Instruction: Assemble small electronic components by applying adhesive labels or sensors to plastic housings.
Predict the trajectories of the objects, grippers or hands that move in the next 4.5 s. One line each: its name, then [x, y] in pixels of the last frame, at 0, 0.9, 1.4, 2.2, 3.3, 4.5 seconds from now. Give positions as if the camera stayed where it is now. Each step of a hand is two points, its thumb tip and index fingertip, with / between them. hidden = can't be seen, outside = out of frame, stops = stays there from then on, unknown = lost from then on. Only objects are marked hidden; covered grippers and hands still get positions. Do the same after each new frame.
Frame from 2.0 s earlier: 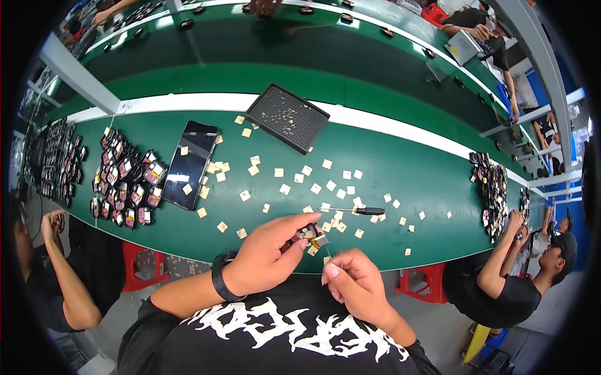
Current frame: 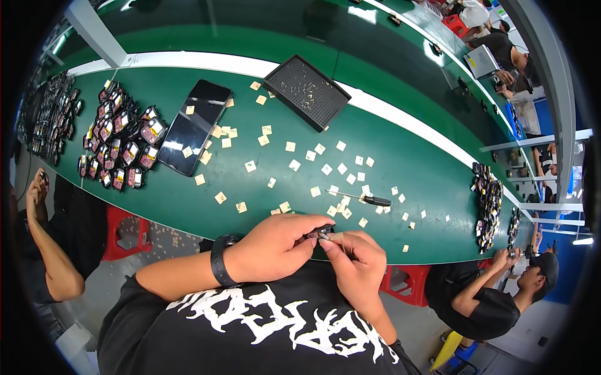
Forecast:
black plastic housing with circuit board and battery: [322, 232] [328, 233] [325, 233] [319, 243] [274, 213] [155, 81]
left hand: [311, 241]/[330, 222] [317, 245]/[336, 224] [318, 245]/[336, 222] [308, 249]/[325, 234] [264, 219]/[281, 200] [163, 116]/[168, 92]
right hand: [325, 243]/[330, 240] [331, 241]/[341, 239] [329, 242]/[337, 235] [321, 250]/[326, 247] [359, 247]/[361, 244] [470, 196]/[478, 181]

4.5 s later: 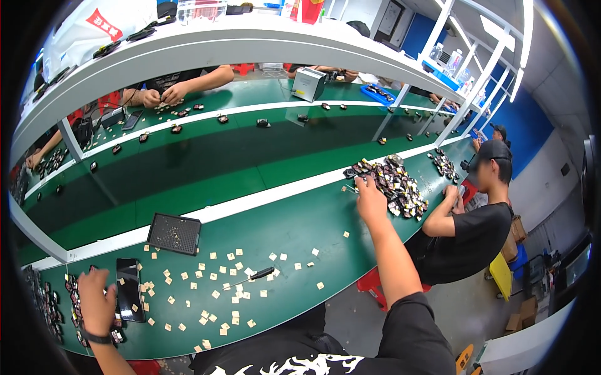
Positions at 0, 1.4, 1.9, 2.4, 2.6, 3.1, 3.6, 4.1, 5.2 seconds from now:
black plastic housing with circuit board and battery: hidden [216, 317] [197, 312] [203, 316] [211, 326] [207, 324] [200, 319] stops
black plastic housing with circuit board and battery: hidden [265, 307] [249, 303] stops
metal tweezers: [350, 188] [269, 318] [270, 311] hidden hidden hidden [240, 330] [232, 320] hidden
left hand: [110, 291]/[103, 274] [222, 322]/[223, 303] [207, 316]/[204, 300] [203, 313]/[205, 305] [219, 331]/[216, 319] [220, 328]/[217, 322] [209, 321]/[208, 315] [213, 325]/[212, 320] [210, 323]/[213, 313]
right hand: [363, 196]/[359, 180] [280, 314]/[262, 300] [255, 321]/[270, 314] [226, 327]/[227, 318] [232, 323]/[233, 315] [241, 320]/[252, 327] [229, 324]/[232, 335] [227, 321]/[230, 333] [225, 324]/[225, 320]

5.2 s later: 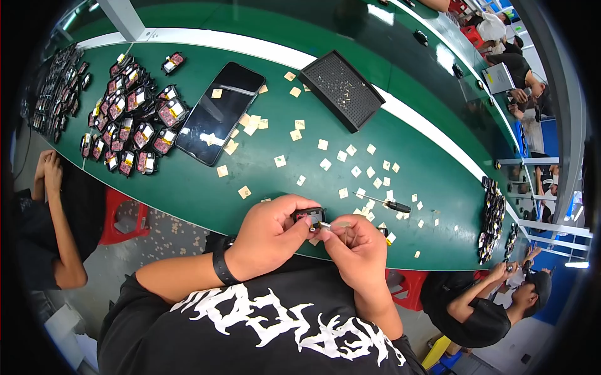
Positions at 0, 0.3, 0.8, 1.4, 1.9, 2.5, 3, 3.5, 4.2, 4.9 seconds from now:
black plastic housing with circuit board and battery: [310, 218] [316, 219] [315, 224] [310, 220] [308, 222] [140, 69] [176, 60] [167, 76] stops
black plastic housing with circuit board and battery: [384, 233] [384, 233] [384, 233] [378, 239] [377, 237] [382, 239] [384, 250] [360, 235] [349, 224] [350, 224]
left hand: [308, 220]/[319, 210] [309, 224]/[321, 210] [304, 232]/[321, 216] [303, 230]/[321, 208] [301, 234]/[317, 213] [138, 69]/[137, 59] [185, 73]/[183, 56] [349, 235]/[361, 221] [337, 227]/[345, 214] [341, 226]/[349, 217]
right hand: [324, 233]/[327, 227] [324, 228]/[324, 225] [318, 225]/[331, 225] [371, 245]/[380, 235] [367, 249]/[387, 226] [368, 247]/[388, 231] [362, 255]/[387, 238] [369, 248]/[380, 233] [361, 243]/[362, 243] [351, 240]/[361, 245]

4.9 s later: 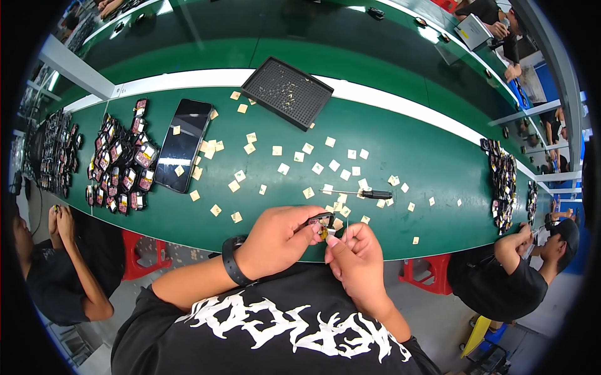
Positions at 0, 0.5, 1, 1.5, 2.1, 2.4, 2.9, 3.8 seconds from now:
black plastic housing with circuit board and battery: [320, 223] [318, 219] [318, 218] [320, 219] [320, 214] [321, 222] [317, 241] [321, 269]
left hand: [316, 226]/[325, 216] [314, 227]/[322, 215] [313, 224]/[322, 214] [313, 224]/[323, 213] [313, 222]/[324, 211] [315, 230]/[327, 222] [303, 254]/[330, 229] [294, 278]/[329, 252]
right hand: [332, 238]/[344, 242] [332, 238]/[339, 228] [329, 231]/[330, 231] [330, 228]/[335, 225] [326, 223]/[328, 221] [327, 224]/[336, 218] [342, 245]/[342, 237] [332, 276]/[342, 267]

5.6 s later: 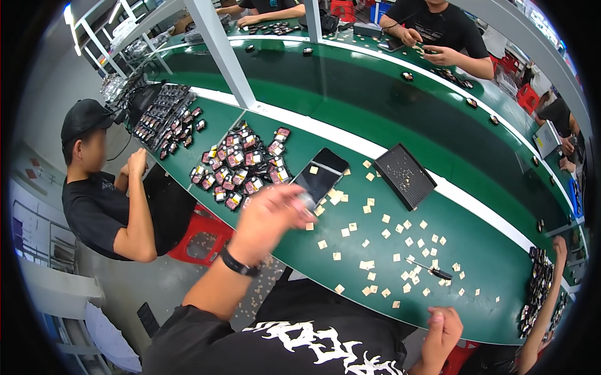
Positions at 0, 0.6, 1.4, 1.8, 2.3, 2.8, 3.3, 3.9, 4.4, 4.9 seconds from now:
black plastic housing with circuit board and battery: [303, 202] [220, 130] hidden hidden hidden hidden hidden hidden hidden hidden
black plastic housing with circuit board and battery: hidden hidden [527, 248] [437, 308] [399, 289] [388, 271] [387, 277] [389, 284] [387, 284] [392, 289]
metal tweezers: hidden [490, 294] [528, 245] [455, 306] [430, 292] [400, 315] [403, 310] hidden hidden hidden
left hand: [299, 204]/[303, 191] [215, 132]/[213, 128] [244, 199]/[247, 194] [413, 305]/[433, 290] [393, 291]/[400, 281] [382, 278]/[390, 260] [385, 282]/[398, 266] [383, 287]/[396, 275] [384, 289]/[395, 281] [383, 294]/[397, 284]
right hand: [436, 312]/[431, 312] [488, 290]/[490, 294] [524, 255]/[528, 245] [434, 319]/[437, 286] [427, 288]/[420, 283] [396, 295]/[400, 298] [396, 293]/[403, 298] [400, 292]/[404, 291] [395, 296]/[402, 297] [395, 298]/[400, 297]

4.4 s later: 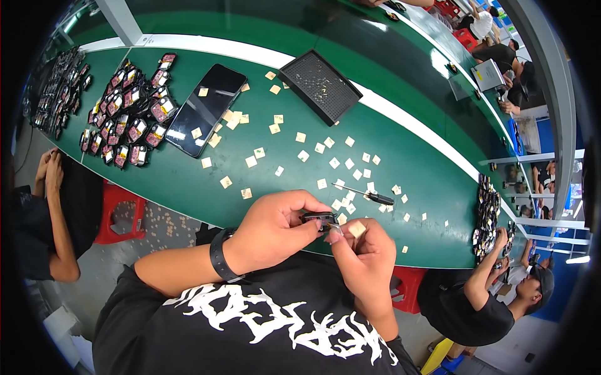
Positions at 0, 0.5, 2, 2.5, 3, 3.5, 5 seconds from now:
black plastic housing with circuit board and battery: [319, 219] [326, 224] [321, 246] [295, 243] [291, 252] [288, 246] [305, 245]
metal tweezers: hidden hidden [351, 275] [338, 271] [357, 294] [349, 291] [322, 257]
left hand: [317, 225]/[328, 214] [317, 232]/[331, 217] [302, 254]/[331, 231] [291, 247]/[307, 224] [266, 263]/[303, 231] [264, 255]/[301, 224] [284, 241]/[314, 231]
right hand: [332, 233]/[341, 232] [332, 235]/[338, 232] [358, 283]/[340, 258] [323, 271]/[324, 263] [328, 295]/[352, 294] [319, 291]/[346, 279] [327, 267]/[325, 258]

